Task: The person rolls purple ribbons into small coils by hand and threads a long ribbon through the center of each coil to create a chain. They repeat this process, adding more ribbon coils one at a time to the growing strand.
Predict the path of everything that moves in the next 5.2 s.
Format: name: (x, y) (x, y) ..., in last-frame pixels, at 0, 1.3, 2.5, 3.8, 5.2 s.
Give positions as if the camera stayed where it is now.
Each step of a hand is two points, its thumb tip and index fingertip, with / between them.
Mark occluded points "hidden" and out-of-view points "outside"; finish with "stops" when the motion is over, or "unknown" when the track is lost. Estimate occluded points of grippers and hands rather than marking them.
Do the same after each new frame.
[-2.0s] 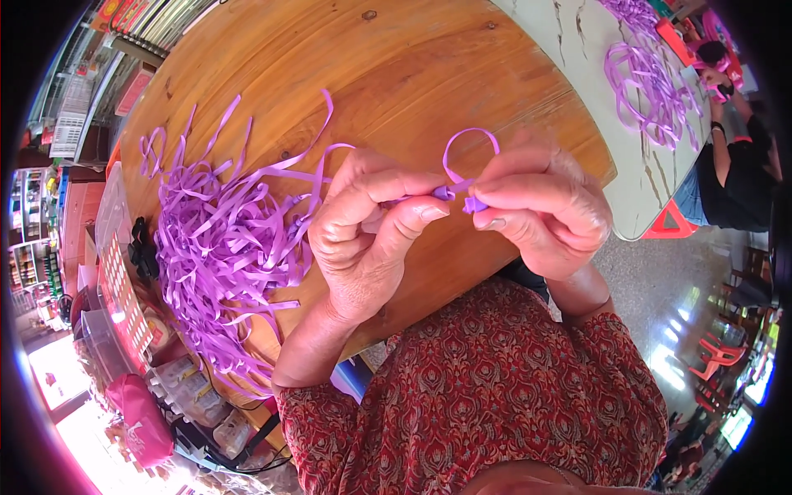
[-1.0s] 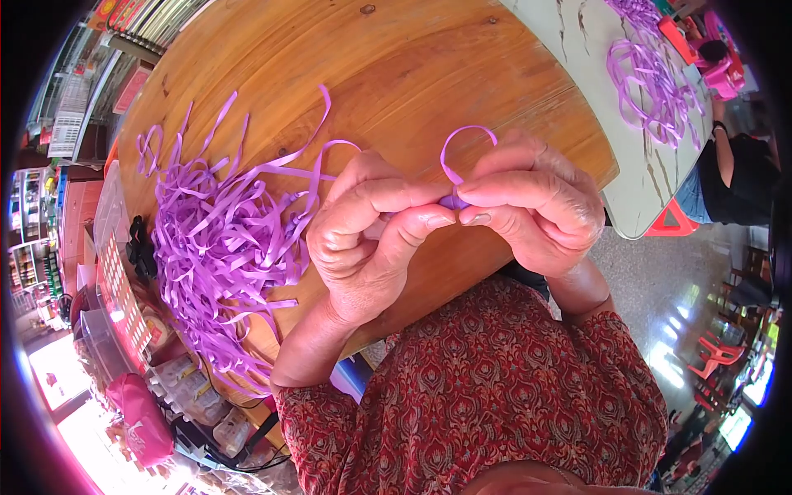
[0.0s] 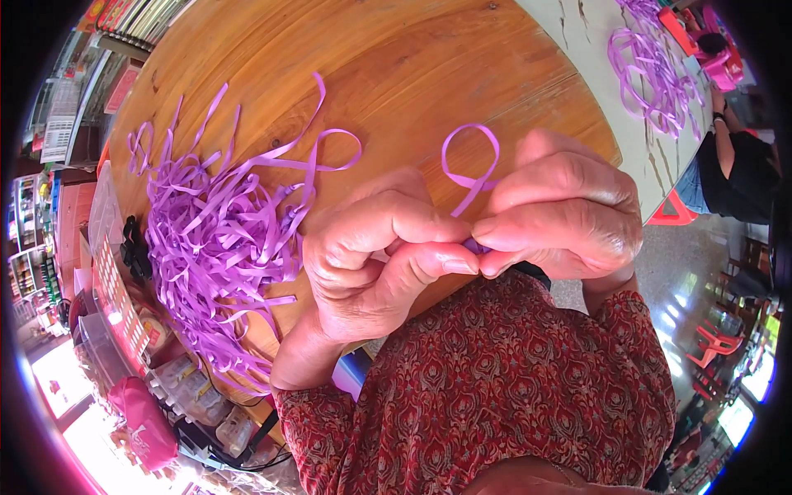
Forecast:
purple ribbon with bead: (475, 243) (452, 174) hidden hidden hidden
purple ribbon with bead: hidden hidden hidden (367, 140) (311, 154)
left hand: (471, 262)/(460, 238) (391, 171)/(428, 166) (398, 147)/(400, 127) (446, 167)/(447, 146) (400, 141)/(421, 134)
right hand: (476, 257)/(487, 221) (464, 190)/(449, 148) (699, 47)/(710, 42) (445, 84)/(431, 83) (444, 157)/(420, 151)

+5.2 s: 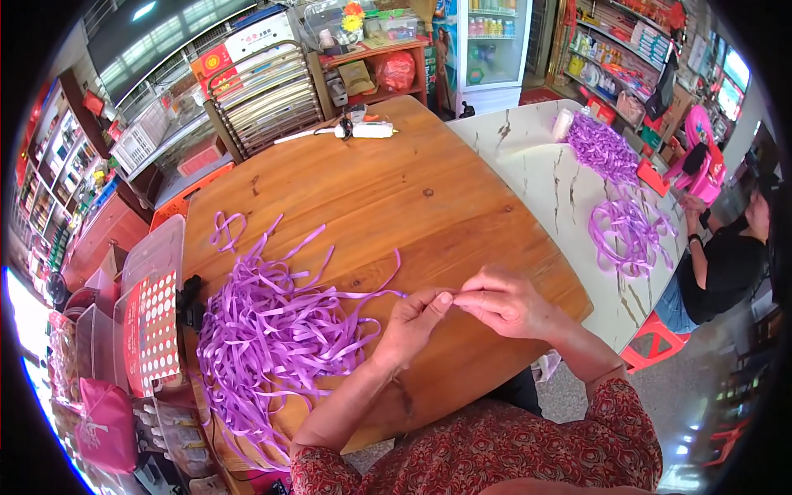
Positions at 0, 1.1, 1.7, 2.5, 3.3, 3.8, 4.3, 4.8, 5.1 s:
purple ribbon with bead: (394, 293) (473, 318) (483, 336) (457, 323) (454, 331) (457, 337) (448, 333) (450, 332) (453, 327)
left hand: (446, 296)/(456, 295) (464, 327)/(463, 316) (474, 335)/(477, 328) (477, 325)/(478, 313) (473, 333)/(477, 324) (482, 338)/(484, 331) (469, 324)/(469, 315) (460, 318)/(460, 311) (469, 321)/(468, 313)
right hand: (469, 306)/(458, 300) (494, 330)/(488, 310) (498, 350)/(494, 343) (486, 323)/(481, 311) (488, 336)/(481, 317) (493, 336)/(489, 320) (495, 340)/(493, 321) (495, 332)/(498, 321) (487, 314)/(487, 303)

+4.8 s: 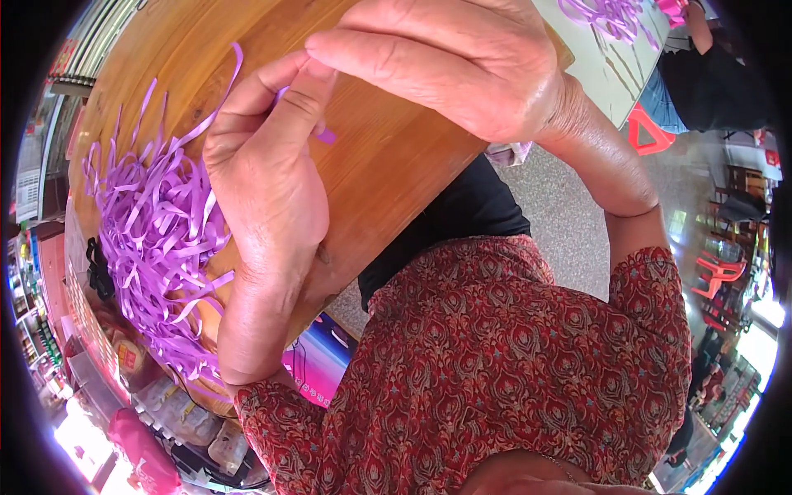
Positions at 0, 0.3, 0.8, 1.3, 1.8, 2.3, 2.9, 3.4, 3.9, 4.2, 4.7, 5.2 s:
purple ribbon with bead: (285, 97) (305, 91) (299, 79) (307, 88) (313, 88) (332, 96) (321, 100) (326, 101) (324, 101) (327, 104) (322, 103) (331, 106)
left hand: (317, 67)/(320, 58) (344, 69)/(344, 59) (338, 67)/(336, 59) (340, 75)/(340, 52) (348, 87)/(347, 59) (369, 95)/(361, 65) (356, 92)/(356, 72) (357, 90)/(359, 74) (354, 90)/(356, 74) (361, 94)/(361, 77) (363, 94)/(360, 79) (370, 98)/(365, 80)
right hand: (387, 50)/(370, 4) (369, 34)/(347, 1) (368, 62)/(361, 43) (377, 54)/(374, 63) (404, 68)/(386, 51) (410, 67)/(409, 52) (429, 60)/(427, 53) (413, 72)/(405, 58) (421, 73)/(407, 38) (411, 120)/(383, 56) (461, 79)/(458, 49) (427, 103)/(423, 67)

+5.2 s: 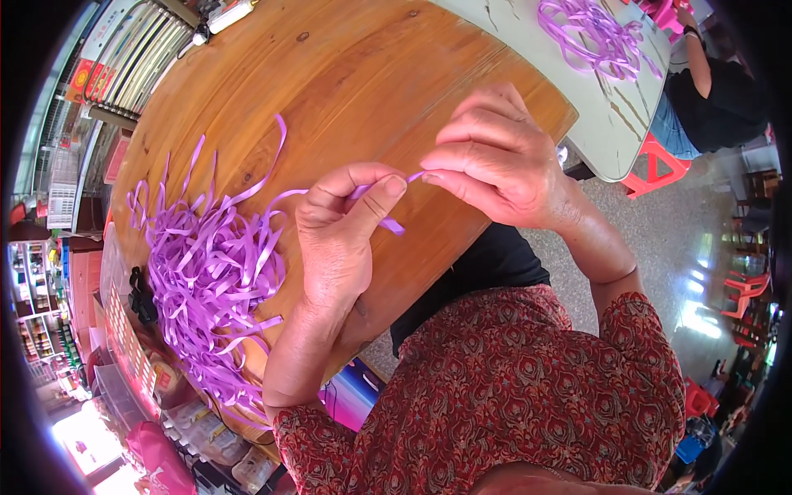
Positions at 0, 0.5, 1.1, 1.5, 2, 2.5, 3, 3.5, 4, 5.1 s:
purple ribbon with bead: (364, 192) (368, 208) (353, 180) (382, 130) (340, 158) (347, 146) (277, 158) stops
left hand: (393, 185)/(389, 170) (350, 170)/(350, 158) (131, 213)/(142, 197) (150, 178)/(151, 164) (423, 195)/(422, 154) (269, 154)/(262, 143) (372, 156)/(394, 160) (375, 161)/(383, 159) (398, 172)/(399, 161) (393, 170)/(388, 158)
right hand: (439, 185)/(432, 159) (439, 174)/(432, 141) (440, 183)/(422, 163) (507, 124)/(489, 108) (436, 180)/(408, 168) (468, 125)/(458, 110) (410, 160)/(392, 146) (453, 142)/(439, 116) (429, 156)/(416, 142) (443, 174)/(418, 166)

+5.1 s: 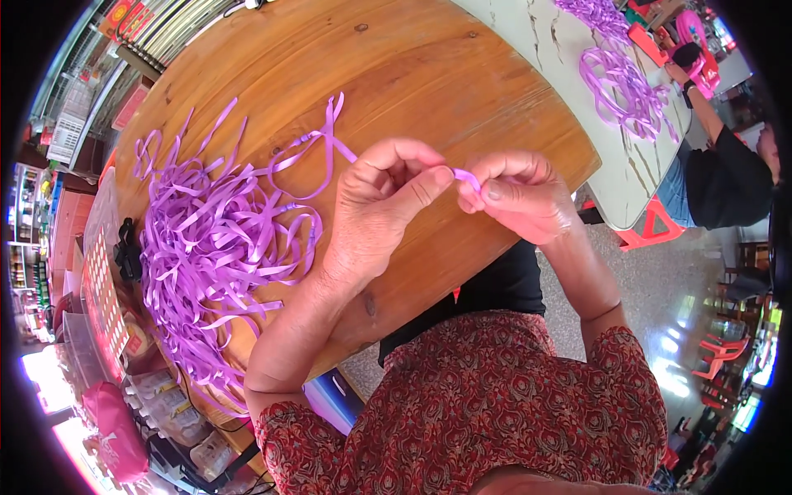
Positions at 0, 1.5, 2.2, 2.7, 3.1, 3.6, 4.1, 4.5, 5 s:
left hand: (445, 177)/(443, 166) (430, 179)/(429, 166) (428, 181)/(429, 173) (423, 170)/(422, 168) (418, 164)/(413, 160) (407, 160)/(407, 152) (403, 163)/(403, 152) (404, 164)/(407, 152) (413, 176)/(412, 163)
right hand: (493, 192)/(472, 180) (447, 179)/(442, 148) (460, 193)/(435, 171) (444, 172)/(431, 135) (436, 161)/(436, 144) (429, 154)/(429, 158) (435, 154)/(431, 140) (434, 163)/(430, 146) (435, 172)/(440, 165)

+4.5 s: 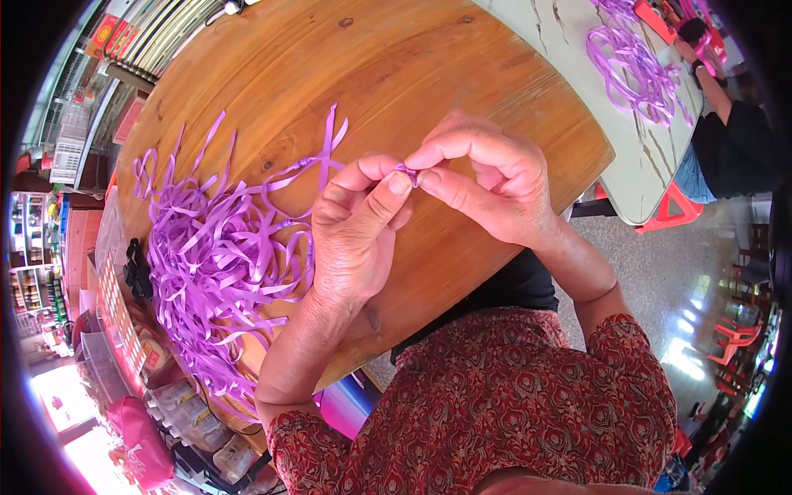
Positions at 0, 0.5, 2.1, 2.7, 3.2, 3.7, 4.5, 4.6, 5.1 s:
purple ribbon with bead: (328, 161) (328, 162) (330, 162) (331, 156) (326, 160) (327, 147) (323, 133) (333, 136) (359, 159)
left hand: (395, 182)/(397, 167) (406, 193)/(404, 178) (414, 195)/(415, 171) (427, 191)/(432, 183) (448, 209)/(447, 201) (310, 160)/(299, 142) (315, 143)/(314, 136) (329, 142)/(329, 131) (352, 169)/(350, 161)
right hand: (428, 177)/(421, 160) (431, 186)/(434, 181) (447, 174)/(444, 158) (470, 207)/(446, 177) (507, 194)/(504, 183) (552, 81)/(546, 52) (337, 140)/(323, 119) (354, 140)/(338, 122) (393, 164)/(385, 144)

